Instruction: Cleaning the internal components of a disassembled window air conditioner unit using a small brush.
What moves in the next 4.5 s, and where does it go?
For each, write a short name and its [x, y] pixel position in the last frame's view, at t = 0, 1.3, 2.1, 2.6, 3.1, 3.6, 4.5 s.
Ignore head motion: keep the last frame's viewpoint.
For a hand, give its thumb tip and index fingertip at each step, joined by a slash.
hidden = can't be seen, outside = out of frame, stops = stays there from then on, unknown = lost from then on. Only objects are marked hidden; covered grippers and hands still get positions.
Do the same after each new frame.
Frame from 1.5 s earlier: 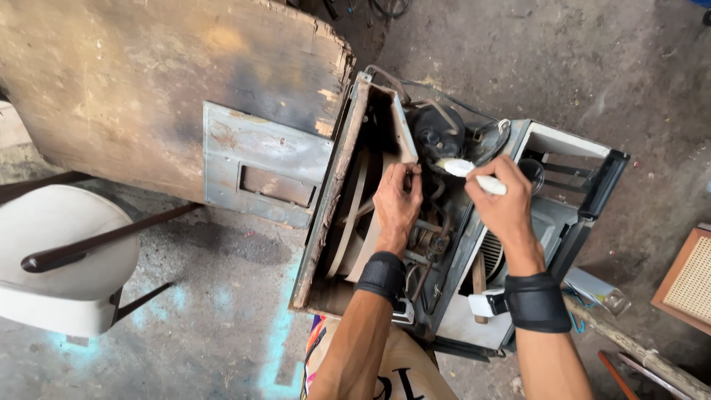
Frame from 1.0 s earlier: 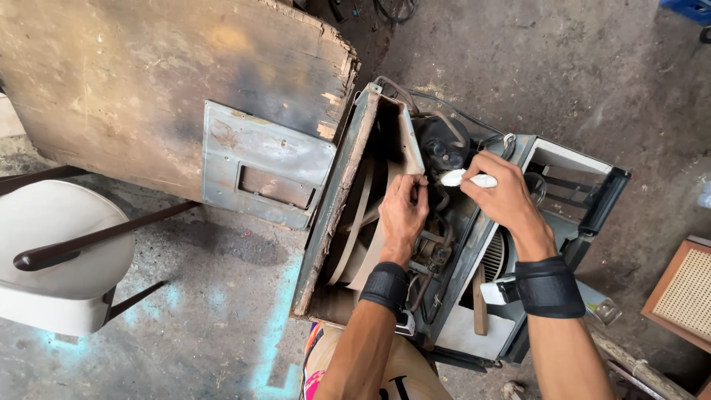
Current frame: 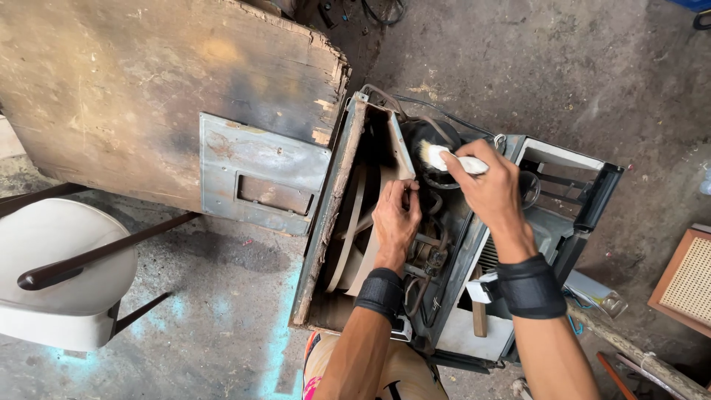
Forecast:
small white-handled paintbrush: [451, 161] [426, 191] [426, 200] [420, 197] [432, 183] [428, 185] [419, 185]
right hand: [446, 157]/[460, 156] [415, 182]/[426, 186] [417, 185]/[423, 191] [412, 186]/[419, 185] [424, 191]/[429, 188] [421, 185]/[426, 183] [412, 197]/[416, 194]

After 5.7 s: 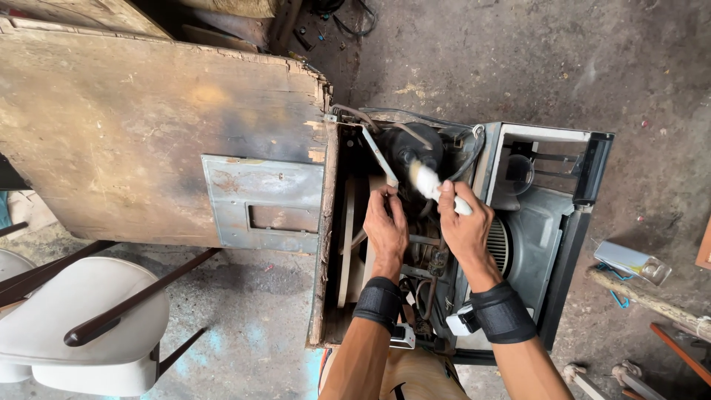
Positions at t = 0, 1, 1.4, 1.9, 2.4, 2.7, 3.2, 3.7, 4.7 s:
small white-handled paintbrush: [437, 188] [445, 145] [431, 135] [442, 146] [450, 148] [462, 158] [445, 161] [450, 174] [443, 161]
right hand: [445, 187]/[444, 193] [438, 133]/[452, 135] [434, 143]/[439, 135] [443, 141]/[450, 139] [446, 144]/[453, 140] [448, 140]/[460, 137] [445, 159]/[450, 150] [450, 176]/[454, 162] [448, 172]/[450, 157]

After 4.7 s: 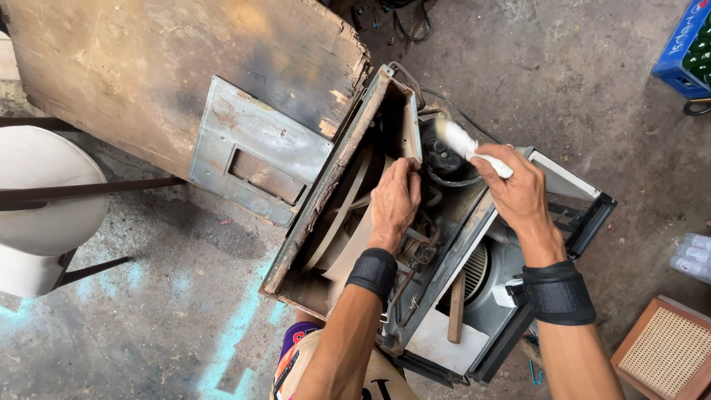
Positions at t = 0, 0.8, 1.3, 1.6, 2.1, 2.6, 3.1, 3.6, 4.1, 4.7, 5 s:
small white-handled paintbrush: [472, 150] [461, 175] [456, 184] [458, 196] [472, 194] [460, 220] [449, 225] [457, 222] [461, 231] [477, 214] [464, 221]
left hand: [415, 173]/[413, 167] [413, 172]/[413, 167] [412, 170]/[412, 164] [408, 167]/[409, 160] [407, 164]/[408, 160] stops
right hand: [475, 160]/[479, 150] [464, 170]/[471, 166] [463, 180]/[464, 177] [464, 183]/[461, 190] [475, 199]/[477, 196] [459, 203]/[464, 210] [447, 204]/[447, 213] [462, 199]/[459, 209] [473, 202]/[465, 217] [505, 186]/[489, 206] [490, 188]/[477, 212]

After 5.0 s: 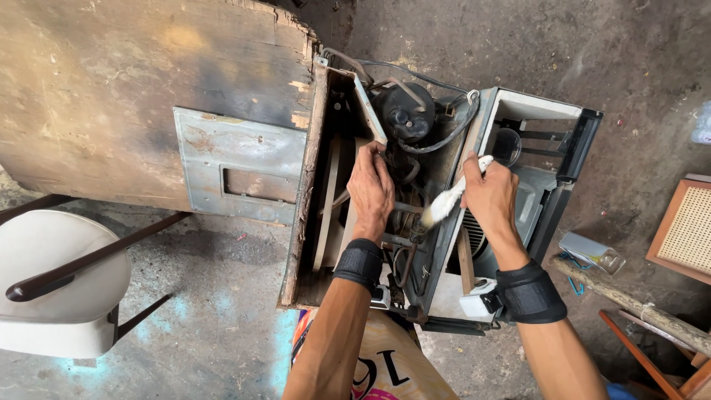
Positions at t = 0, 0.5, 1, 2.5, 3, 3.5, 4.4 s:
small white-handled paintbrush: [453, 194] [457, 188] [470, 195] [408, 186] [413, 212] [409, 233] [416, 246]
left hand: [377, 154]/[379, 148] [377, 153]/[379, 145] [405, 179]/[401, 171] [420, 181]/[408, 184] [434, 221]/[423, 210] [423, 240]/[423, 222] [434, 253]/[425, 241]
right hand: [470, 154]/[464, 181] [472, 153]/[467, 172] [486, 169]/[483, 185] [435, 175]/[462, 164] [434, 171]/[457, 158] [434, 170]/[462, 147] [411, 152]/[450, 116]

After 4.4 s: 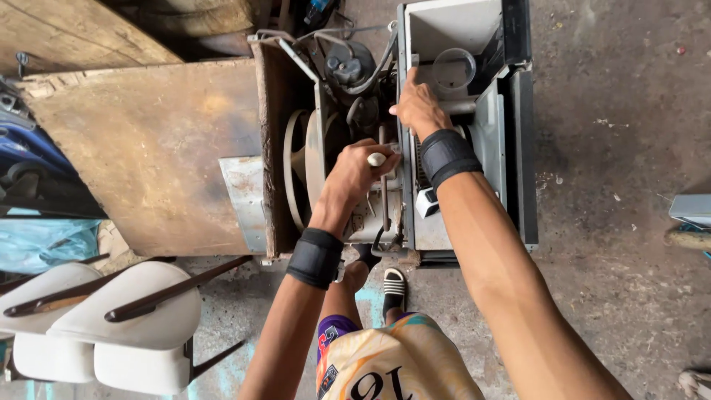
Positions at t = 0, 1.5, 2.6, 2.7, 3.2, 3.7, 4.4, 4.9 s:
small white-handled paintbrush: [381, 158] [363, 149] [363, 146] [354, 149] [360, 151] [364, 150] [362, 148] [364, 161]
left hand: [399, 159]/[393, 155] [370, 149]/[368, 141] [364, 151]/[368, 146] [353, 147]/[347, 141] [356, 149]/[350, 146] [362, 155]/[353, 153] [372, 144]/[368, 145] [373, 168]/[373, 162]
right hand: [393, 110]/[418, 66] [419, 143]/[431, 107] [417, 146]/[423, 103] [418, 144]/[425, 100] [418, 141]/[423, 100] [412, 140]/[418, 98] [410, 145]/[418, 96] [411, 146]/[418, 98]

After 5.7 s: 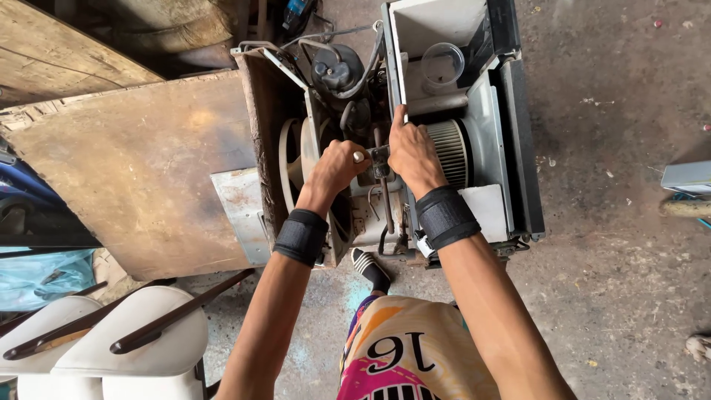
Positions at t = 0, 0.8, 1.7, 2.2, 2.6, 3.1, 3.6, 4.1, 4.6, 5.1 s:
small white-handled paintbrush: [360, 159] [356, 174] [358, 173] [361, 160] [354, 162] [349, 163] [350, 174] [358, 165] [357, 158] [360, 154]
left hand: [368, 162]/[366, 155] [361, 182]/[366, 173] [362, 182]/[368, 174] [365, 158]/[366, 153] [358, 159]/[354, 159] [355, 163]/[341, 172] [355, 167]/[340, 172] [371, 166]/[361, 169] [364, 164]/[353, 164] [362, 173]/[365, 159]

